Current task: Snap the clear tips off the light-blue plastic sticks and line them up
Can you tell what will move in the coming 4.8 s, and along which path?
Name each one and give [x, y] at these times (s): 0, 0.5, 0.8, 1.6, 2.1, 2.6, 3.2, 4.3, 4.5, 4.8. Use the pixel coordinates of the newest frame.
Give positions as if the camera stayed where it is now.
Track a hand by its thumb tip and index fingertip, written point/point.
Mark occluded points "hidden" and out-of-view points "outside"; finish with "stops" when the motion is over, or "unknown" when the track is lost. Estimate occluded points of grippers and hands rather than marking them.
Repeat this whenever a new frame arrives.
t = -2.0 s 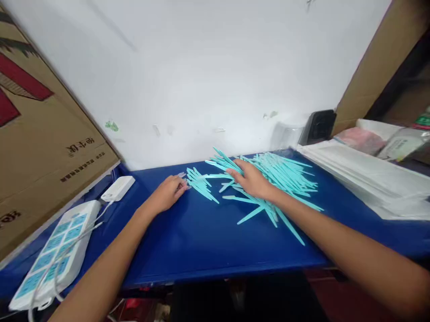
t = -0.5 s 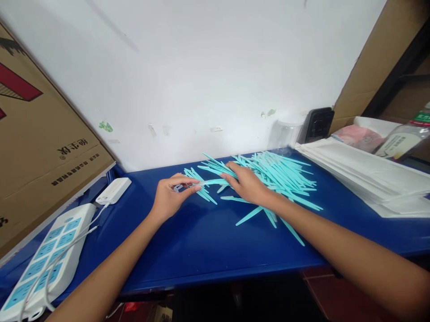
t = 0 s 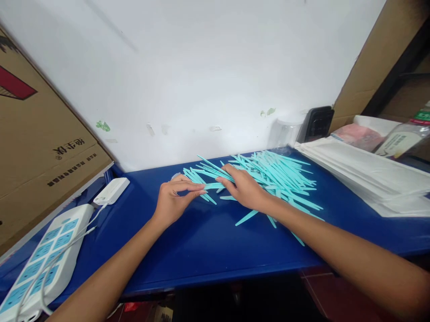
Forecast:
large bunch of light-blue plastic sticks: [216, 173] [229, 159] [230, 158] [221, 167] [219, 169] [218, 176] [215, 180] stops
left hand: [206, 192]/[206, 189] [174, 178]/[175, 175] [183, 184]/[183, 183] [180, 185]/[179, 188] [185, 177]/[186, 175] [189, 181]/[188, 173] [193, 188]/[194, 180] [188, 180]/[188, 178] [177, 174]/[177, 176] [173, 182]/[172, 182]
right hand: [219, 178]/[223, 180] [230, 163]/[235, 167] [230, 163]/[236, 167] [222, 172]/[230, 179] [221, 174]/[229, 182] [219, 180]/[229, 187] [218, 187]/[228, 190] [218, 188]/[229, 189] [219, 189]/[223, 186] [219, 188]/[220, 183]

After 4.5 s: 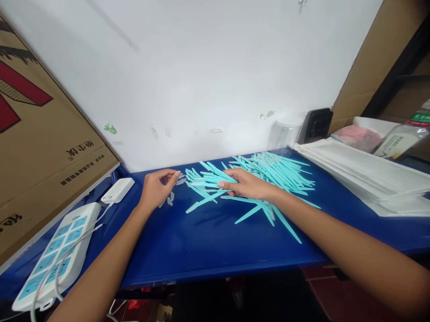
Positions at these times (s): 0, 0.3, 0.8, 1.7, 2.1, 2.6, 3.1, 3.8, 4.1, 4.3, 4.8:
large bunch of light-blue plastic sticks: [215, 179] [216, 179] [215, 181] [215, 182] [214, 182] [214, 182] [214, 182] [215, 182] [213, 187] stops
left hand: [180, 174]/[179, 176] [176, 182]/[175, 182] [184, 185]/[181, 185] [184, 188]/[180, 190] [184, 183]/[179, 186] [188, 179]/[187, 180] [190, 184]/[191, 181] [190, 186]/[191, 183] [194, 189]/[193, 188] [197, 192]/[195, 191] [197, 192]/[194, 191]
right hand: [218, 188]/[223, 186] [219, 187]/[220, 182] [218, 191]/[220, 187] [218, 188]/[220, 188] [217, 190]/[219, 188] [217, 191]/[226, 192] [217, 189]/[227, 193] [218, 190]/[226, 193] [216, 193]/[224, 195] stops

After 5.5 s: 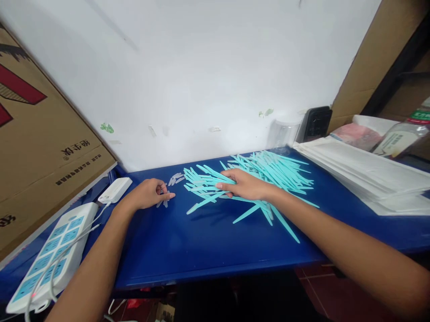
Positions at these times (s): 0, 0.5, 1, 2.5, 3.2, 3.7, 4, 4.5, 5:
large bunch of light-blue plastic sticks: [213, 182] [211, 186] [210, 189] [206, 193] [213, 185] [212, 185] [211, 185] [210, 187] [209, 192]
left hand: [175, 198]/[166, 199] [186, 185]/[187, 185] [189, 188]/[190, 185] [192, 189]/[192, 192] [166, 206]/[166, 200] [183, 199]/[173, 200] [185, 185]/[183, 187] [191, 187]/[191, 186] [195, 192]/[192, 191]
right hand: [216, 189]/[217, 185] [213, 192]/[225, 195] [213, 195]/[223, 199] [210, 201]/[221, 203] [215, 191]/[228, 193] [215, 193]/[228, 195] [214, 191]/[228, 196] [212, 193]/[226, 196] [212, 198]/[219, 202]

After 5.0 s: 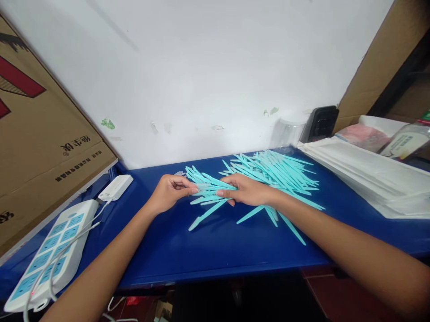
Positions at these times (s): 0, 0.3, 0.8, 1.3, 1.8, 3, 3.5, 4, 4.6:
left hand: [199, 191]/[195, 190] [200, 191]/[197, 192] [200, 199]/[197, 199] [203, 199]/[198, 199] [172, 181]/[168, 182] [173, 201]/[170, 198] [182, 202]/[175, 202] [184, 185]/[185, 184] [190, 185]/[191, 182]
right hand: [217, 197]/[223, 201] [217, 198]/[225, 202] [216, 203]/[228, 206] [215, 204]/[227, 206] [220, 195]/[233, 196] [220, 195]/[232, 198] [219, 195]/[231, 197] [219, 198]/[231, 200] [219, 203]/[230, 205]

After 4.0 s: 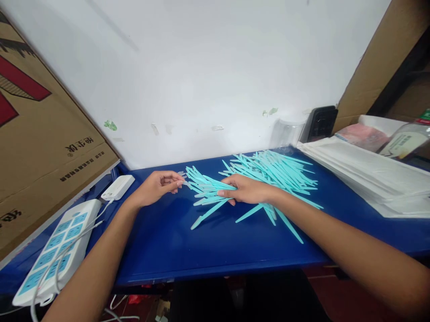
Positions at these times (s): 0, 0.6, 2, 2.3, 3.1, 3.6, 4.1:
large bunch of light-blue plastic sticks: [214, 190] [213, 195] [214, 194] [214, 195] [209, 206] [209, 197] [211, 182]
left hand: [184, 185]/[184, 184] [189, 185]/[190, 182] [173, 191]/[168, 192] [185, 183]/[184, 182] [199, 193]/[199, 192] [196, 179]/[202, 179] [174, 161]/[198, 163]
right hand: [218, 197]/[229, 200] [217, 203]/[228, 204] [218, 203]/[235, 203] [218, 206]/[233, 205] [213, 213]/[232, 210] [213, 205]/[230, 203] [215, 181]/[220, 190]

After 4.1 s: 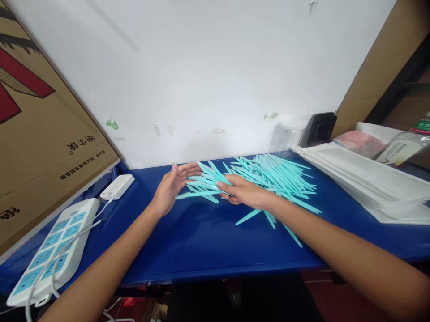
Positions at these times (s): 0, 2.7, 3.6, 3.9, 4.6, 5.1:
large bunch of light-blue plastic sticks: [213, 183] [232, 184] [234, 175] [231, 166] hidden hidden
left hand: [177, 162]/[200, 165] [250, 165]/[243, 181] [242, 141]/[242, 155] [224, 136]/[235, 147] [187, 168]/[186, 167] [186, 171]/[185, 173]
right hand: [217, 183]/[222, 192] [217, 213]/[228, 209] [222, 193]/[230, 187] unknown

